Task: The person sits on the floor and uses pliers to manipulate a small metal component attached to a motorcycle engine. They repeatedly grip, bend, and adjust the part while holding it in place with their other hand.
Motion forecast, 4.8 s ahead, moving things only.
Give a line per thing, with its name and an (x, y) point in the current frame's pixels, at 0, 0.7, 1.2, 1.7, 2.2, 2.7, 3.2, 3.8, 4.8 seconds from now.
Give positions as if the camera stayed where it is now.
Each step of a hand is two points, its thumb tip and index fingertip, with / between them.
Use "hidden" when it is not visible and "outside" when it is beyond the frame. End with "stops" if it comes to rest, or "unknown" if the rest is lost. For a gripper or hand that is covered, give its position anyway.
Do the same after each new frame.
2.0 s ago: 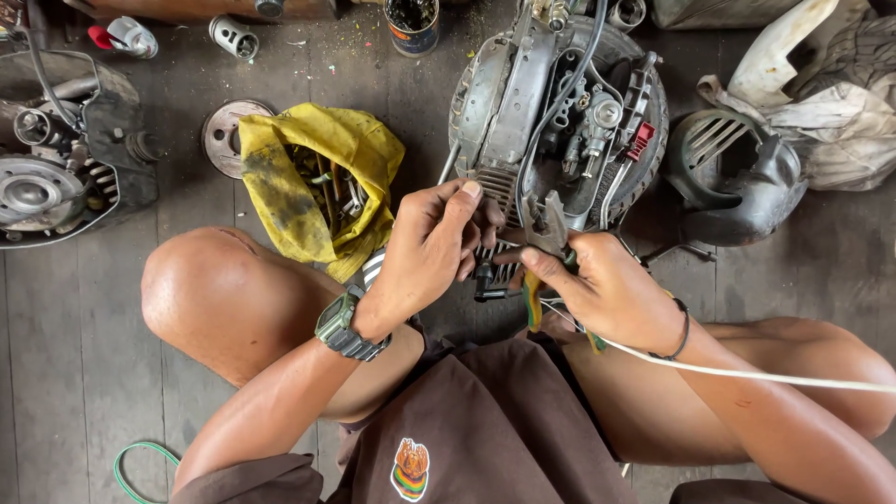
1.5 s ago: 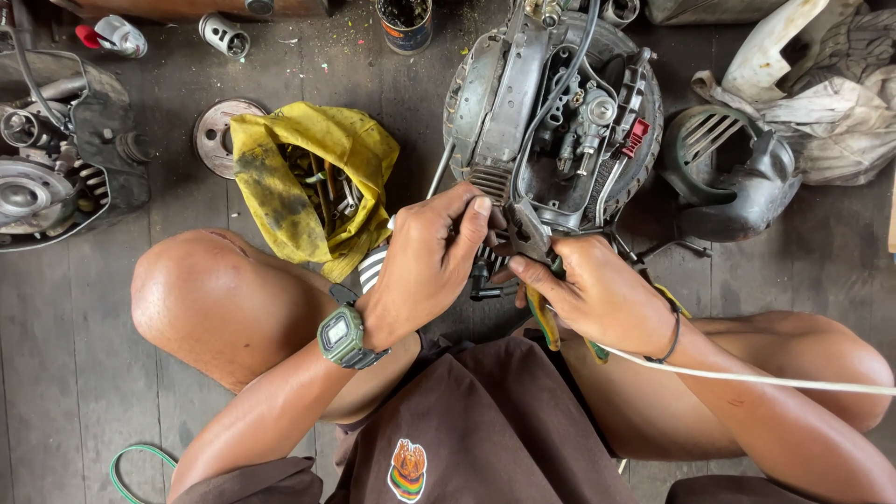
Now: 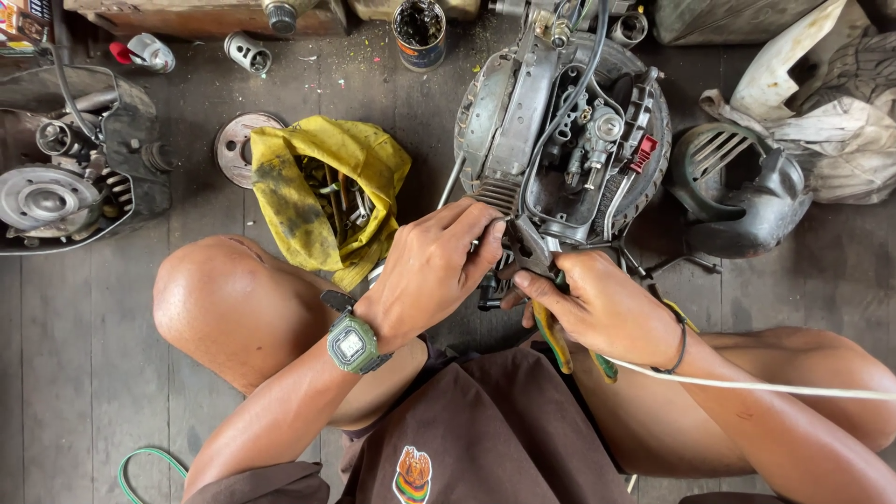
pliers with yellow-green handles: (549, 280) (549, 264) (544, 261) (547, 243) (523, 241) (521, 232) (546, 223) (548, 259) (549, 276)
left hand: (500, 220)/(493, 233) (494, 211)/(507, 237) (491, 214)/(503, 234) (468, 234)/(463, 221) (404, 199)/(411, 192) (419, 213)/(425, 195) (444, 204)/(443, 194) (470, 208)/(461, 209) (481, 211)/(477, 214)
right hand: (521, 268)/(529, 299) (516, 256)/(548, 283) (516, 255)/(545, 273) (527, 257)/(547, 262) (518, 258)/(510, 246) (517, 253)/(517, 247) (542, 243)/(539, 231) (540, 271)/(541, 267) (540, 289)/(531, 295)

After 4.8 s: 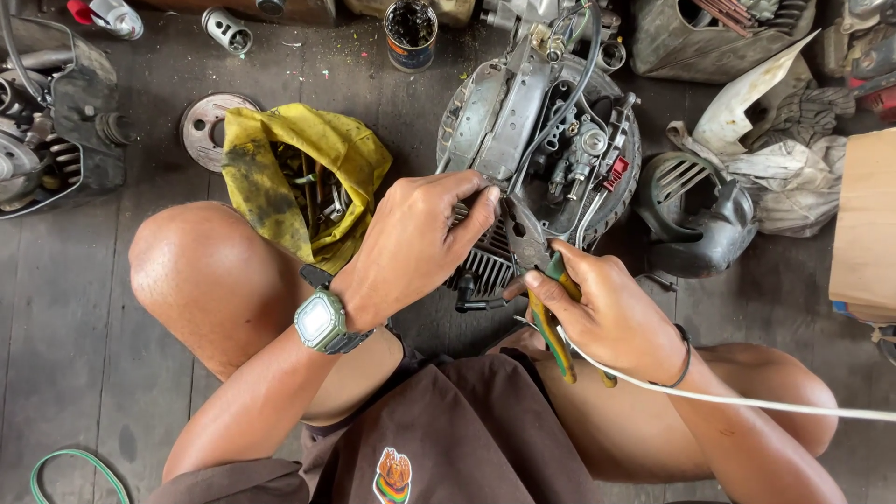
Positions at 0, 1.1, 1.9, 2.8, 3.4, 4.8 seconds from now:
small thin metal pin: hidden hidden hidden (464, 192) (484, 213) (485, 215)
left hand: (488, 201)/(481, 205) (480, 217)/(477, 206) (473, 216)/(474, 210) (461, 194)/(466, 239) (475, 209)/(471, 233) (480, 212)/(473, 234)
right hand: (533, 285)/(523, 291) (532, 282)/(534, 298) (508, 289)/(514, 289) (520, 278)/(517, 295) stops

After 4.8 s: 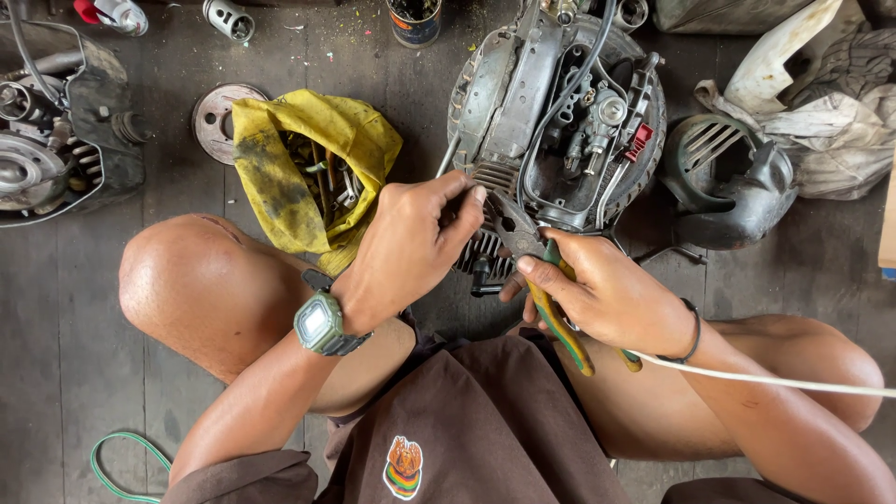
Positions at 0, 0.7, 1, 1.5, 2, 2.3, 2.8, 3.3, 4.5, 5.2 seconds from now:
left hand: (476, 189)/(472, 213) (469, 185)/(473, 217) (475, 192)/(472, 213) (480, 197)/(465, 213) (479, 200)/(460, 211) (478, 196)/(460, 211) (462, 188)/(462, 218) (479, 200)/(467, 214) (481, 203)/(464, 215) (458, 192)/(457, 224)
right hand: (521, 257)/(516, 274) (527, 259)/(525, 286) (520, 259)/(526, 289) (520, 258)/(525, 290) (522, 258)/(534, 300) (525, 260)/(528, 292) (531, 256)/(525, 289) (524, 257)/(533, 296) (525, 257)/(533, 304) (540, 272)/(513, 271)

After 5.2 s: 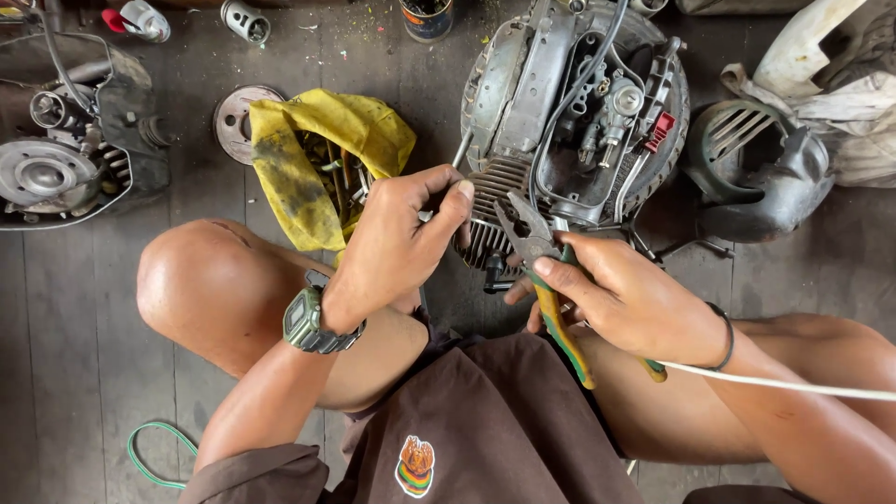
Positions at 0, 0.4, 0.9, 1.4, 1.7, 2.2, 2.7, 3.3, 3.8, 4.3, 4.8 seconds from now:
small thin metal pin: (470, 183) (477, 189) (487, 202) hidden hidden hidden hidden hidden hidden hidden hidden
left hand: (460, 191)/(461, 223) (466, 199)/(467, 214) (478, 211)/(462, 215) (477, 214)/(469, 211) (474, 218)/(466, 215) (472, 199)/(462, 202) (475, 211)/(467, 208) (473, 215)/(462, 216) (472, 223)/(462, 219) stops
right hand: (547, 271)/(520, 270) (543, 274)/(523, 281) (538, 275)/(529, 288) (540, 273)/(532, 292) (538, 272)/(537, 302) (548, 266)/(532, 277) (536, 268)/(527, 301) (538, 273)/(534, 296) (533, 273)/(542, 306) (532, 278)/(520, 294) (530, 273)/(523, 296)

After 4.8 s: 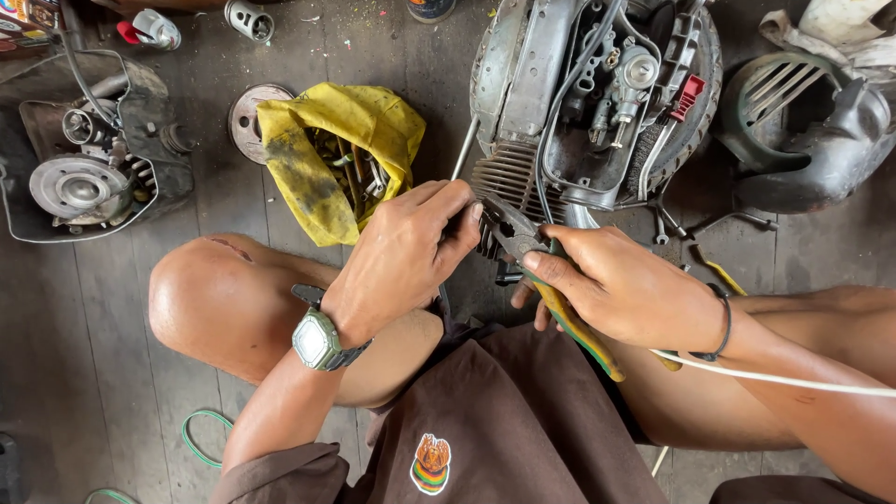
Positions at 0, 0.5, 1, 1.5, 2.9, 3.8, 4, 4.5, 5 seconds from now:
pliers with yellow-green handles: (546, 262) (554, 264) (556, 267) (557, 273) (552, 265) (557, 272) stops
small thin metal pin: hidden (476, 209) (481, 211) (485, 212) (477, 213) (470, 213) (478, 214) (484, 230) (486, 217)
left hand: (471, 219)/(464, 214) (463, 200)/(462, 238) (469, 202)/(456, 242) (472, 209)/(451, 248) (461, 210)/(445, 244) (449, 205)/(439, 240) (458, 209)/(451, 244) (472, 227)/(456, 259) (465, 225)/(455, 240)
right hand: (536, 264)/(531, 288) (545, 267)/(546, 301) (546, 269)/(548, 305) (548, 279)/(553, 313) (534, 281)/(546, 290) (545, 280)/(526, 300) (538, 283)/(524, 310) (549, 290)/(526, 312) (549, 280)/(531, 308)

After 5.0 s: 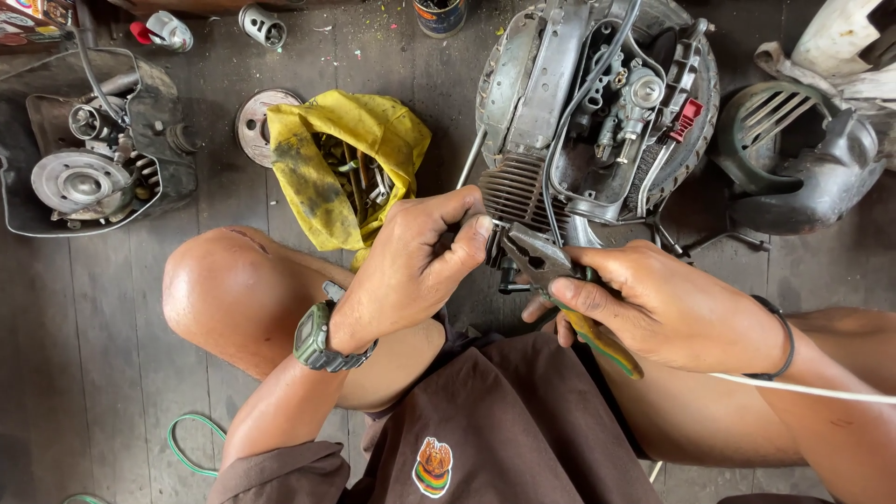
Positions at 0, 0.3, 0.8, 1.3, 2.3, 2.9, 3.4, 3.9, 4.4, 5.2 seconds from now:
pliers with yellow-green handles: (568, 283) (569, 277) (569, 280) (567, 281) (560, 228) (530, 197) (487, 237) (538, 166) (513, 238) (452, 192)
small thin metal pin: (498, 224) (500, 224) (499, 223) (499, 222) (465, 196) (389, 209) (311, 267) (329, 253) (399, 216) hidden
left hand: (477, 232)/(467, 246) (488, 238)/(482, 236) (488, 244)/(486, 235) (488, 245)/(481, 241) (446, 188)/(459, 232) (367, 204)/(379, 255) (291, 260)/(309, 305) (321, 256)/(340, 303) (391, 222)/(411, 274) outside
right hand: (559, 288)/(539, 315) (556, 285)/(542, 310) (555, 287)/(550, 313) (554, 286)/(560, 325) (554, 231)/(531, 222) (533, 206)/(511, 200) (479, 246)/(426, 187) (516, 182)/(498, 150) (510, 240)/(493, 242) (469, 221)/(460, 206)

